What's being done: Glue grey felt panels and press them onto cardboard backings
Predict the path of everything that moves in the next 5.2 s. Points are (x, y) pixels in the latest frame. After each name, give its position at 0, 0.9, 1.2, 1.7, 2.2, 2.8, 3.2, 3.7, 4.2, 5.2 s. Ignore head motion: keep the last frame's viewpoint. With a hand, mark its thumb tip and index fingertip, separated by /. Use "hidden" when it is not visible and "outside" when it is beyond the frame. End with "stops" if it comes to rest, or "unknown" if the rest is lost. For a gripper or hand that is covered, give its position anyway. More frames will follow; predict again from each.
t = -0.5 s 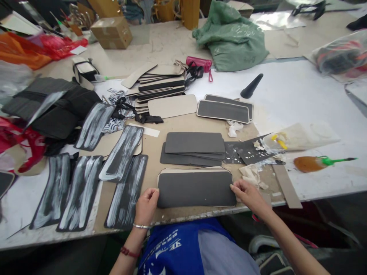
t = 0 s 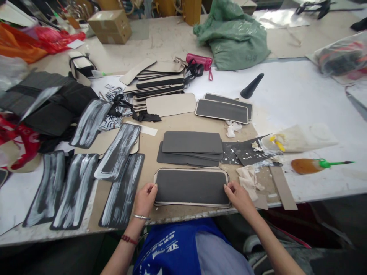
left hand: (157, 185)/(157, 190) (157, 187)/(157, 192) (157, 188)/(156, 192) (157, 187)/(156, 191) (157, 186)/(155, 191) (156, 187)/(154, 188) (181, 186)/(181, 172) (180, 186)/(181, 171) (180, 184)/(180, 169) (157, 184)/(159, 182)
right hand: (225, 186)/(229, 192) (226, 185)/(228, 190) (226, 185)/(228, 189) (226, 185)/(229, 189) (225, 184)/(229, 189) (225, 184)/(229, 189) (226, 185)/(228, 189) (188, 184)/(192, 167) (213, 179)/(218, 164) (223, 176)/(223, 174)

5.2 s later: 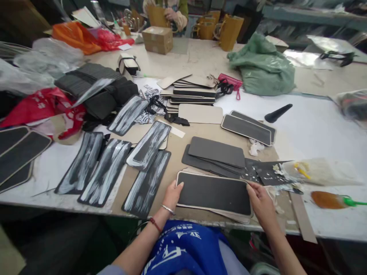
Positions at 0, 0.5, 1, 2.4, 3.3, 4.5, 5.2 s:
grey felt panel: (213, 194) (206, 194) (209, 194) (234, 132) stops
grey felt panel: (149, 144) (149, 144) (149, 144) (149, 144) (149, 144) (146, 144) (217, 163)
beige cardboard backing: (213, 194) (206, 193) (210, 194) (234, 132) stops
left hand: (184, 183)/(184, 182) (184, 183)/(183, 182) (181, 180)/(184, 180) (186, 164)/(181, 157) (174, 193)/(174, 182) (118, 158)/(123, 151) (188, 157)/(183, 159)
right hand: (248, 190)/(246, 188) (241, 200)/(242, 206) (241, 201)/(244, 210) (254, 184)/(252, 187) (195, 157)/(194, 157) (161, 133)/(156, 134) (259, 179)/(256, 181)

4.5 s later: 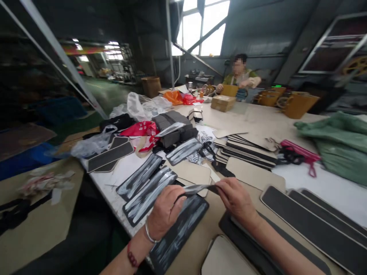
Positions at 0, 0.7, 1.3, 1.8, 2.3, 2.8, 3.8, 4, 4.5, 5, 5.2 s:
grey felt panel: (198, 189) (283, 270) outside outside outside outside outside outside outside outside outside
left hand: (182, 197)/(187, 193) (257, 244)/(246, 239) (220, 254)/(216, 261) (220, 254)/(216, 260) (218, 252)/(214, 258) (215, 254)/(212, 258) (218, 256)/(212, 259) (217, 255)/(212, 258) (216, 253)/(212, 258) (221, 257)/(220, 247) outside/(248, 266)
right hand: (220, 189)/(214, 187) outside outside outside outside outside outside outside outside outside outside

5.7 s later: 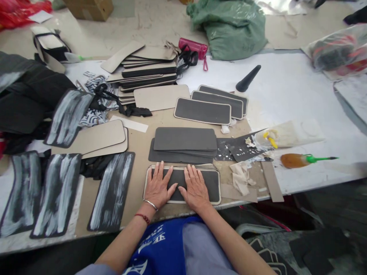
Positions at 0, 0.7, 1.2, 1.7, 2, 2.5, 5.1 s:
grey felt panel: (182, 185) (188, 185) (187, 183) (181, 190) (176, 189) (175, 191) (205, 114)
grey felt panel: (57, 195) (57, 195) (57, 195) (57, 195) (57, 195) (57, 195) (36, 179)
beige cardboard backing: (182, 185) (182, 185) (187, 186) (180, 192) (174, 192) (173, 193) (205, 114)
left hand: (174, 184)/(172, 168) (169, 183)/(156, 168) (152, 190)/(146, 178) (140, 188)/(142, 188) (140, 191)/(141, 191) (140, 192)/(140, 191) unknown
right hand: (180, 186)/(183, 169) (216, 185)/(220, 177) (214, 184)/(218, 174) unknown

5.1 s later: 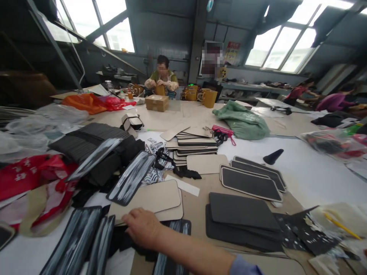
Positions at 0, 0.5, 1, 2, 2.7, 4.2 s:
grey felt panel: (100, 246) (183, 240) outside (297, 259) outside outside
right hand: (130, 229)/(127, 218) (184, 212)/(182, 206) (327, 240)/(324, 241) outside outside outside

